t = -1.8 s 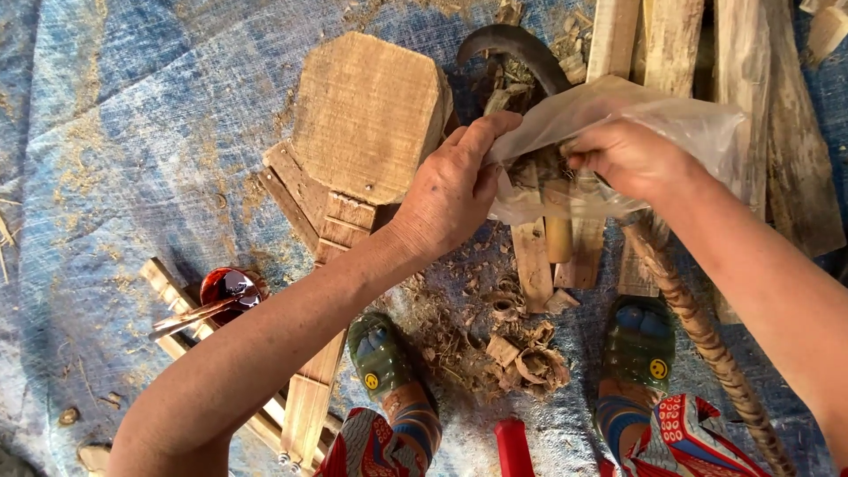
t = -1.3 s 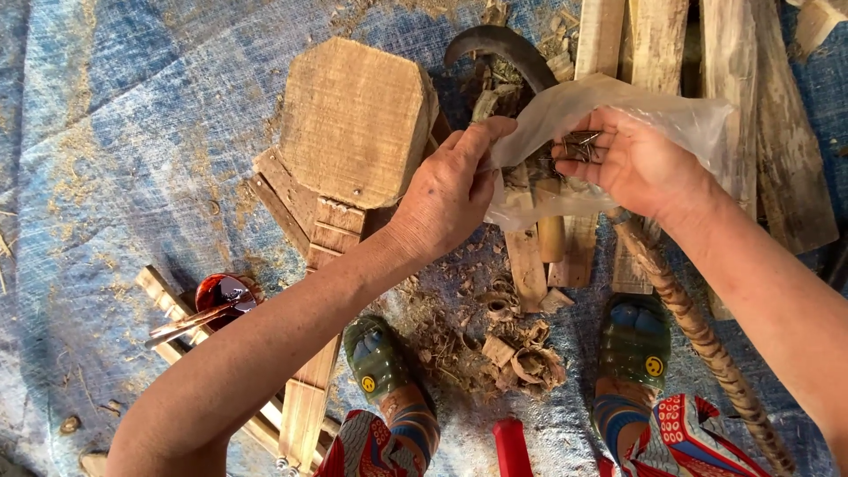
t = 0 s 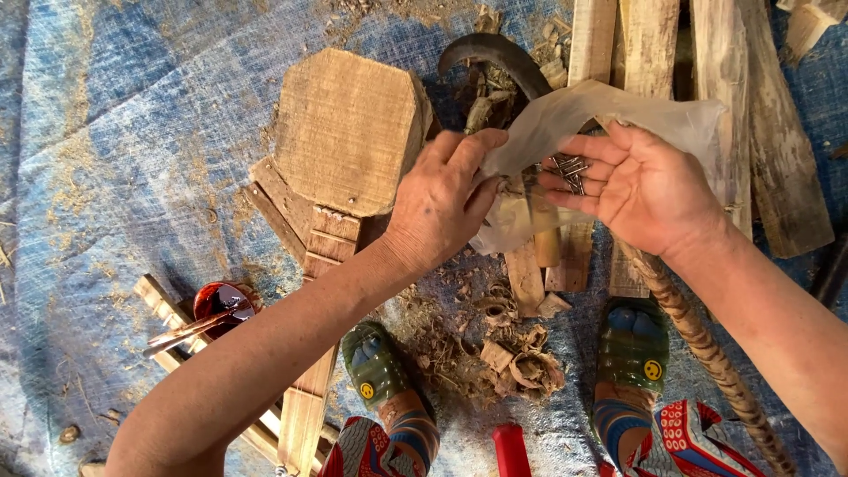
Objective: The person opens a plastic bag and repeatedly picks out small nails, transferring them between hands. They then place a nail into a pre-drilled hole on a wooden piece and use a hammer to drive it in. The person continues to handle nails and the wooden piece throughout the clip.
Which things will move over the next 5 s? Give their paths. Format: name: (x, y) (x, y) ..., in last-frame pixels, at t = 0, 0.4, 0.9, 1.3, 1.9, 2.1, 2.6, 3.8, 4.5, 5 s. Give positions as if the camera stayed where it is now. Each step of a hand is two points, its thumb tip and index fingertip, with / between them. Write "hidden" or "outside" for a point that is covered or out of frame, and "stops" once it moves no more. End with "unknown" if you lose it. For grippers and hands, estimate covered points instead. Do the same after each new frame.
clear plastic bag: (590, 133) (593, 134) (597, 146) (651, 174) (676, 190) (669, 197) (646, 197) (576, 154) stops
handful of small nails: (570, 172) (575, 166) hidden hidden hidden hidden hidden (586, 190) (624, 214) (633, 217)
left hand: (488, 180)/(501, 137) (480, 183)/(495, 134) (483, 172)/(498, 133) (571, 178)/(587, 147) (813, 311)/outside (793, 321)/(840, 303) (661, 270)/(693, 253) (504, 226)/(511, 210) (544, 225)/(548, 201) (560, 229)/(558, 207)
right hand: (619, 124)/(562, 144) (584, 144)/(569, 137) (528, 178)/(537, 133) (518, 181)/(546, 135) (550, 181)/(561, 166) (553, 159)/(557, 153) (550, 122)/(541, 134) (638, 151)/(588, 147) (693, 170)/(630, 163) (704, 174)/(674, 188)

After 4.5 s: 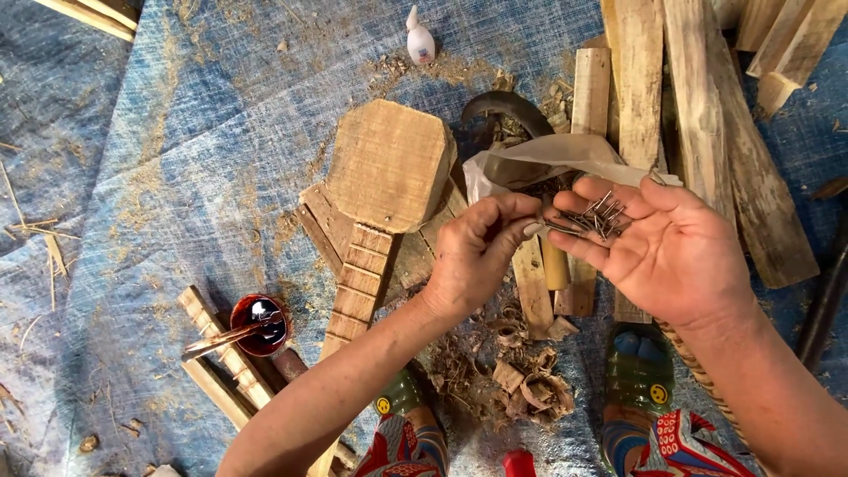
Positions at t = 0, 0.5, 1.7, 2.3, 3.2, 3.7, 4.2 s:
handful of small nails: (596, 219) (602, 219) (601, 225) (591, 229) (588, 233) (585, 226) (542, 223)
left hand: (530, 228)/(533, 208) (544, 231)/(542, 215) (564, 234)/(564, 224) (542, 246)/(551, 225) (536, 232)/(540, 222) (535, 230)/(536, 214) (489, 237)/(446, 203)
right hand: (648, 182)/(598, 177) (656, 183)/(629, 193) (644, 185)/(584, 189) (646, 191)/(590, 197) (644, 191)/(583, 197) (627, 189)/(588, 187) (547, 203)/(533, 203)

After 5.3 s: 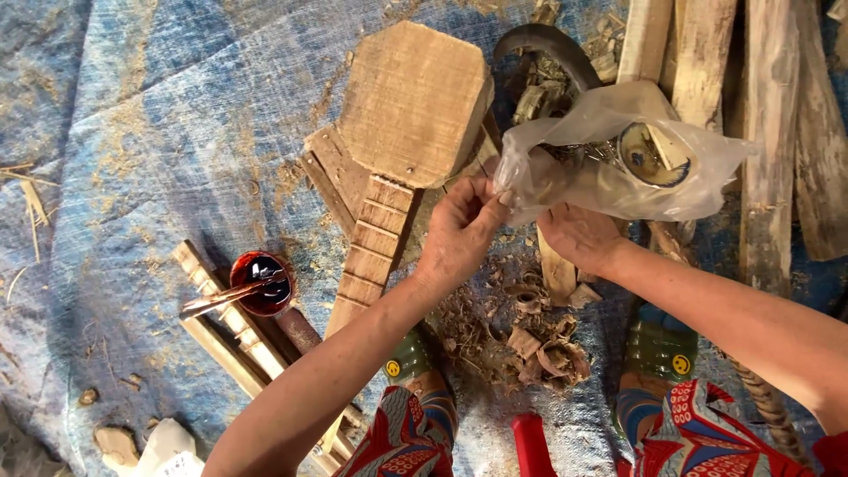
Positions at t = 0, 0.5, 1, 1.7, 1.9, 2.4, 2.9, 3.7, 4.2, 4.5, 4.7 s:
clear plastic bag: (616, 156) (621, 143) (615, 131) (585, 124) (596, 131) (602, 135) (609, 119) (610, 121) (618, 117) stops
handful of small nails: hidden hidden hidden hidden hidden hidden (574, 158) (616, 163) (624, 164) (626, 166) (631, 168)
left hand: (503, 200)/(501, 204) (519, 200)/(513, 204) (510, 195)/(506, 201) (513, 209)/(509, 201) (532, 218)/(528, 207) (530, 226)/(526, 220) (514, 215)/(516, 205) (523, 212)/(520, 208) (529, 206)/(521, 184) (540, 212)/(548, 195) (543, 196)/(552, 179)
right hand: (551, 227)/(542, 206) (594, 166)/(607, 142) (597, 158)/(598, 148) (556, 143)/(554, 148) (571, 170)/(573, 154) (571, 187)/(575, 163) (586, 153)/(584, 142) (659, 141)/(614, 129) (671, 137)/(622, 124) (681, 136)/(624, 124) (684, 136)/(629, 125)

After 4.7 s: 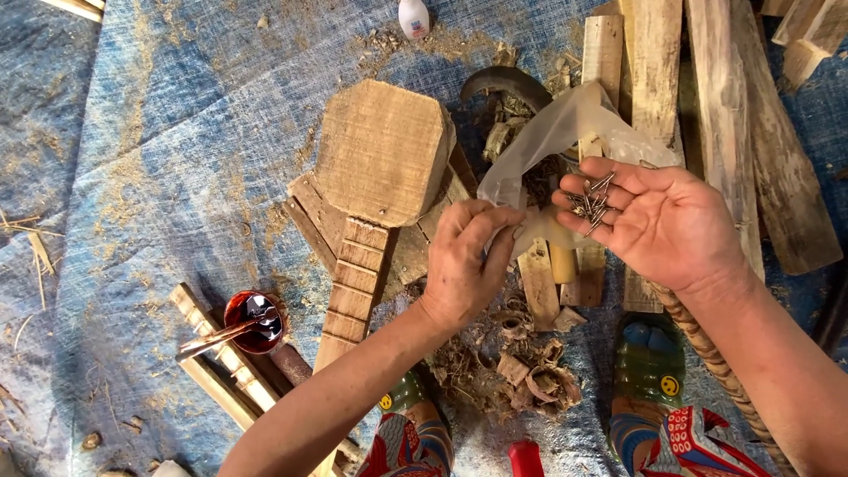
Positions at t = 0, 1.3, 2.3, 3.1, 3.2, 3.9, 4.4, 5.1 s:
clear plastic bag: (572, 156) (560, 163) (566, 159) (576, 153) (574, 152) (588, 154) (591, 150) (583, 150)
handful of small nails: (591, 203) hidden hidden (578, 202) (579, 204) (585, 219) (584, 218) (580, 211)
left hand: (510, 232)/(517, 216) (488, 227)/(477, 197) (494, 230)/(484, 200) (496, 231)/(486, 204) (494, 229)/(482, 206) (548, 236)/(553, 227) (531, 227)/(536, 210) (578, 240)/(584, 221)
right hand: (636, 172)/(587, 163) (526, 180)/(526, 168) (536, 206)/(534, 192) (637, 145)/(570, 171) (642, 147)/(571, 171) (666, 157)/(581, 176) (669, 157)/(585, 174) (658, 156)/(569, 174)

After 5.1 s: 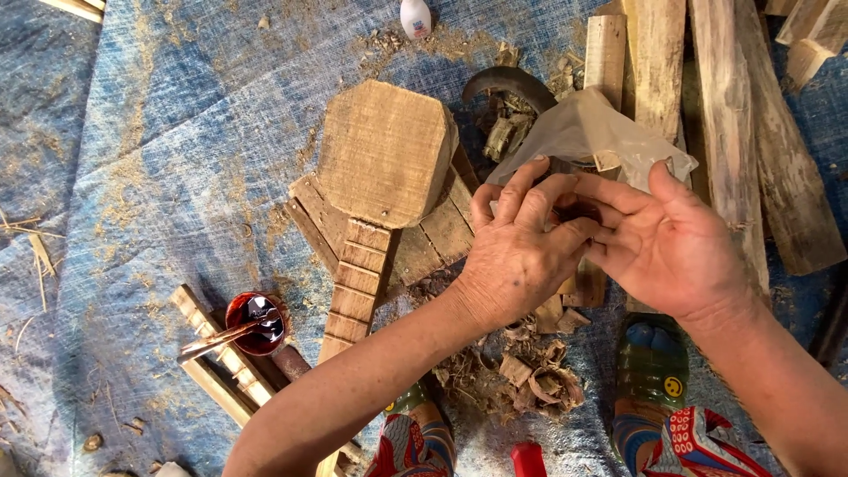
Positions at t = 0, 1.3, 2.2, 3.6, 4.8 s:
single small nail: hidden (563, 177) (561, 226) (527, 310) (521, 318)
left hand: (578, 244)/(584, 225) (552, 193)/(561, 176) (543, 247)/(555, 213) (519, 320)/(531, 298) (515, 327)/(519, 313)
right hand: (659, 160)/(568, 178) (645, 167)/(576, 184) (636, 172)/(579, 184) (591, 196)/(582, 183) (576, 185)/(566, 175)

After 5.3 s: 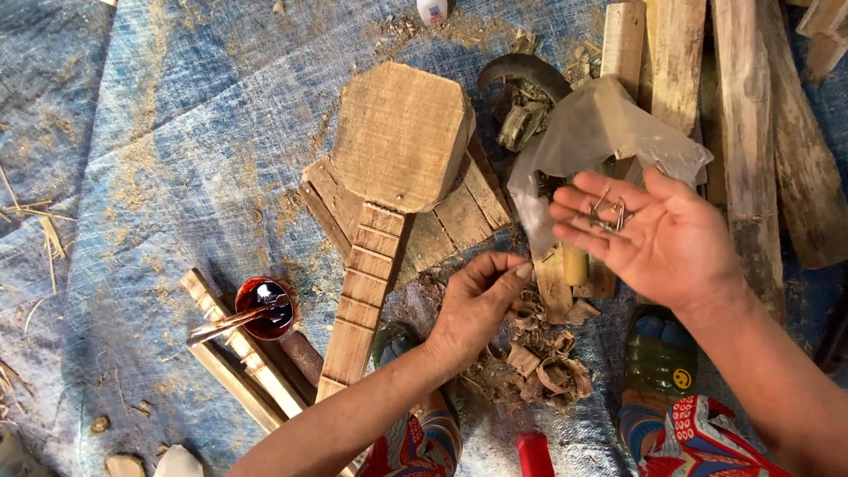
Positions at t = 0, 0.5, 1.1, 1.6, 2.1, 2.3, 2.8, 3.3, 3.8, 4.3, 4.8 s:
handful of small nails: (603, 215) (598, 225) (595, 230) (596, 230) (586, 201) hidden hidden hidden hidden hidden hidden
single small nail: (530, 265) (533, 242) (546, 245) (544, 241) (519, 228) (501, 279) (508, 298) (502, 300) (503, 301) (500, 301) (521, 244)
left hand: (526, 278)/(526, 275) (526, 252)/(525, 236) (536, 259)/(537, 240) (537, 254)/(533, 232) (515, 241)/(515, 243) (499, 285)/(502, 284) (503, 305)/(505, 303) (496, 306)/(501, 302) (500, 313)/(502, 311) (492, 306)/(497, 302) (522, 248)/(518, 245)
right hand: (650, 168)/(584, 181) (657, 171)/(579, 189) (657, 177)/(573, 191) (661, 176)/(579, 193) (607, 175)/(590, 169) (575, 217)/(565, 206) (532, 224)/(537, 207) (542, 229)/(545, 221) (589, 221)/(582, 230) (551, 257)/(550, 249) (532, 262)/(544, 252)

